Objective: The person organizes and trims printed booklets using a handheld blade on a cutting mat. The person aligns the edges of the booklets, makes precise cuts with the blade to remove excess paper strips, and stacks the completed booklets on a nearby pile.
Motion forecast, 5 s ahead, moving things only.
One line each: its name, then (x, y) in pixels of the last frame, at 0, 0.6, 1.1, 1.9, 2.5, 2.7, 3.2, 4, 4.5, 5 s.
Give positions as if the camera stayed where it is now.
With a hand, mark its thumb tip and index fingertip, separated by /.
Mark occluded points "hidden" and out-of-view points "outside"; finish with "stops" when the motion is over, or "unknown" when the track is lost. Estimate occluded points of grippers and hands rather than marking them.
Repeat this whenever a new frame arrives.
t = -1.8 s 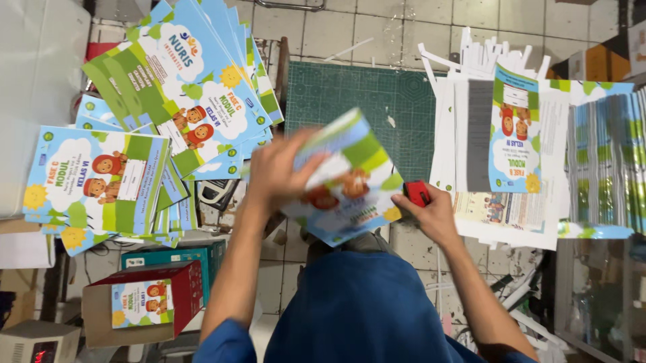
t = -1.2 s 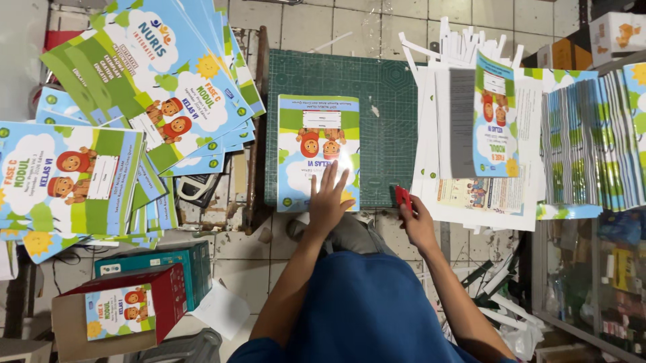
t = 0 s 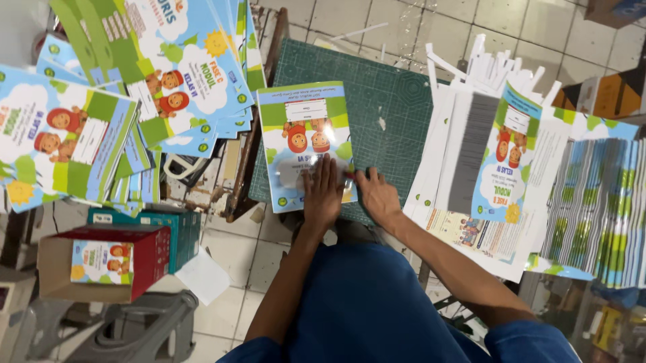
blue and green printed booklet: (307, 147) (308, 148) (312, 145) (311, 147) (311, 146) (310, 147) (304, 136) (305, 140) (311, 160) (335, 177)
red utility knife: (352, 176) (349, 130) (342, 110) (345, 108) (346, 88) (344, 72) (347, 126) (363, 198) (383, 173) (417, 165)
left hand: (344, 185)/(333, 161) (348, 190)/(334, 164) (352, 193)/(338, 164) (352, 195)/(340, 167) (353, 194)/(338, 165) (353, 193)/(337, 164) (345, 184)/(332, 153) (343, 184)/(328, 154) (348, 201)/(332, 172) (319, 234)/(312, 226)
right hand: (364, 184)/(362, 176) (354, 138)/(357, 130) (352, 116)/(351, 108) (355, 119)/(347, 108) (353, 94)/(358, 88) (347, 75)/(353, 67) (353, 131)/(356, 124) (368, 204)/(366, 196) (385, 171)/(386, 159) (371, 199)/(373, 187)

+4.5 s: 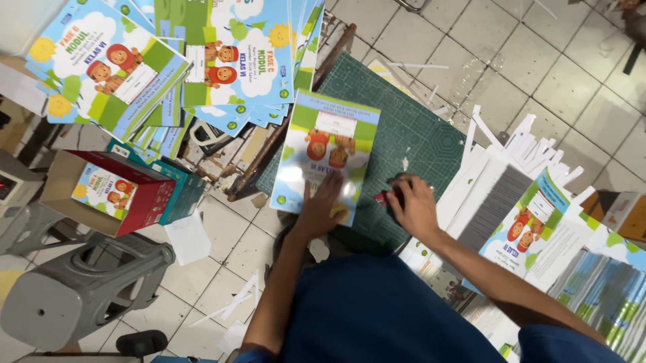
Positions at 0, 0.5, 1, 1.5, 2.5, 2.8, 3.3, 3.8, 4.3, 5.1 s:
blue and green printed booklet: (325, 158) (341, 182) (344, 220) (117, 110) (103, 73) (100, 45) stops
blue and green printed booklet: (226, 28) (226, 28) (226, 28) (226, 28) (264, 50) (298, 99) (319, 140) (408, 19) (395, 179) (368, 144)
red utility knife: (388, 197) (423, 201) (423, 201) (423, 201) (423, 201) (423, 201) (419, 189) (436, 208) stops
left hand: (345, 210)/(340, 178) (307, 231)/(302, 221) (364, 213)/(360, 190) (145, 131)/(97, 113) (170, 116)/(130, 100) (256, 141)/(247, 132) (273, 133)/(278, 125) (325, 127)/(342, 114) (317, 151)/(308, 120) (316, 140)/(311, 119)
right hand: (390, 195)/(395, 185) (368, 217)/(374, 207) (403, 203)/(387, 185) (312, 159)/(323, 134) (328, 119)/(342, 114) (364, 168)/(373, 152) (390, 196)/(398, 188) (415, 205)/(417, 203) (440, 212)/(433, 195) (358, 181)/(370, 154)

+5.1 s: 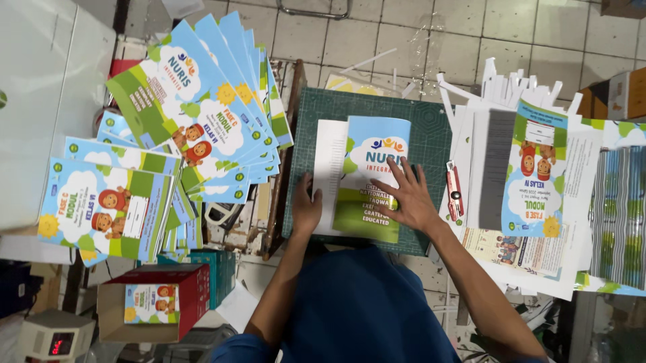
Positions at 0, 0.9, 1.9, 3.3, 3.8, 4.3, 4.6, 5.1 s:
blue and green printed booklet: (368, 179) (351, 179) (352, 178) (352, 169) (353, 168) (357, 170) (356, 171) (346, 169)
left hand: (320, 191)/(306, 174) (324, 190)/(308, 172) (320, 189)/(308, 173) (356, 221)/(328, 183) (346, 205)/(329, 180) (349, 201)/(331, 180) (366, 187)/(362, 166) (386, 205)/(386, 159)
right hand: (375, 210)/(373, 182) (351, 209)/(346, 186) (353, 209)/(347, 185) (351, 141)/(375, 107) (347, 184)/(370, 149) (354, 207)/(372, 177) (362, 210)/(369, 183) (348, 215)/(352, 198)

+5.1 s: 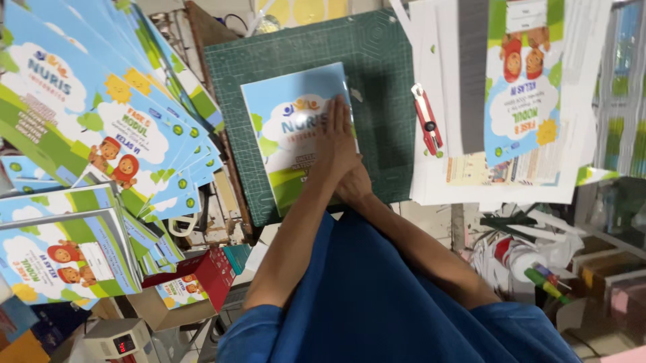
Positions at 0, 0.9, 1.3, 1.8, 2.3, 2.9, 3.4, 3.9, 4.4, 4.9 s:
red utility knife: (427, 121) (428, 105) (424, 163) (424, 212) (394, 198) (371, 194) (373, 175) (357, 97) (351, 76) (348, 28)
left hand: (362, 155)/(346, 105) (357, 175)/(339, 114) (349, 163)/(340, 112) (362, 177)/(344, 115) (359, 176)/(340, 115) (356, 176)/(336, 116) (349, 159)/(339, 116) (358, 175)/(335, 118) (352, 162)/(337, 119) (344, 156)/(332, 117)
right hand: (327, 176)/(325, 155) (417, 125)/(434, 101) (430, 159)/(429, 146) (429, 201)/(421, 208) (387, 200)/(391, 195) (371, 199)/(378, 196) (378, 182)/(379, 177) (361, 107)/(366, 104) (359, 82)/(364, 75) (359, 35)/(361, 22)

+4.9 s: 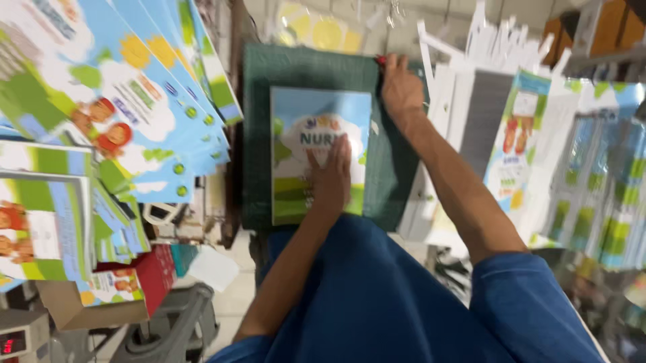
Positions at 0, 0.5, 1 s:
blue and green printed booklet: (320, 154) (318, 118) (309, 125)
red utility knife: (382, 61) (371, 132) (356, 139)
left hand: (347, 179)/(347, 140) (336, 155)/(328, 121) (344, 196)/(316, 153)
right hand: (391, 71)/(395, 60) (375, 139)/(378, 137) (369, 149)/(355, 135)

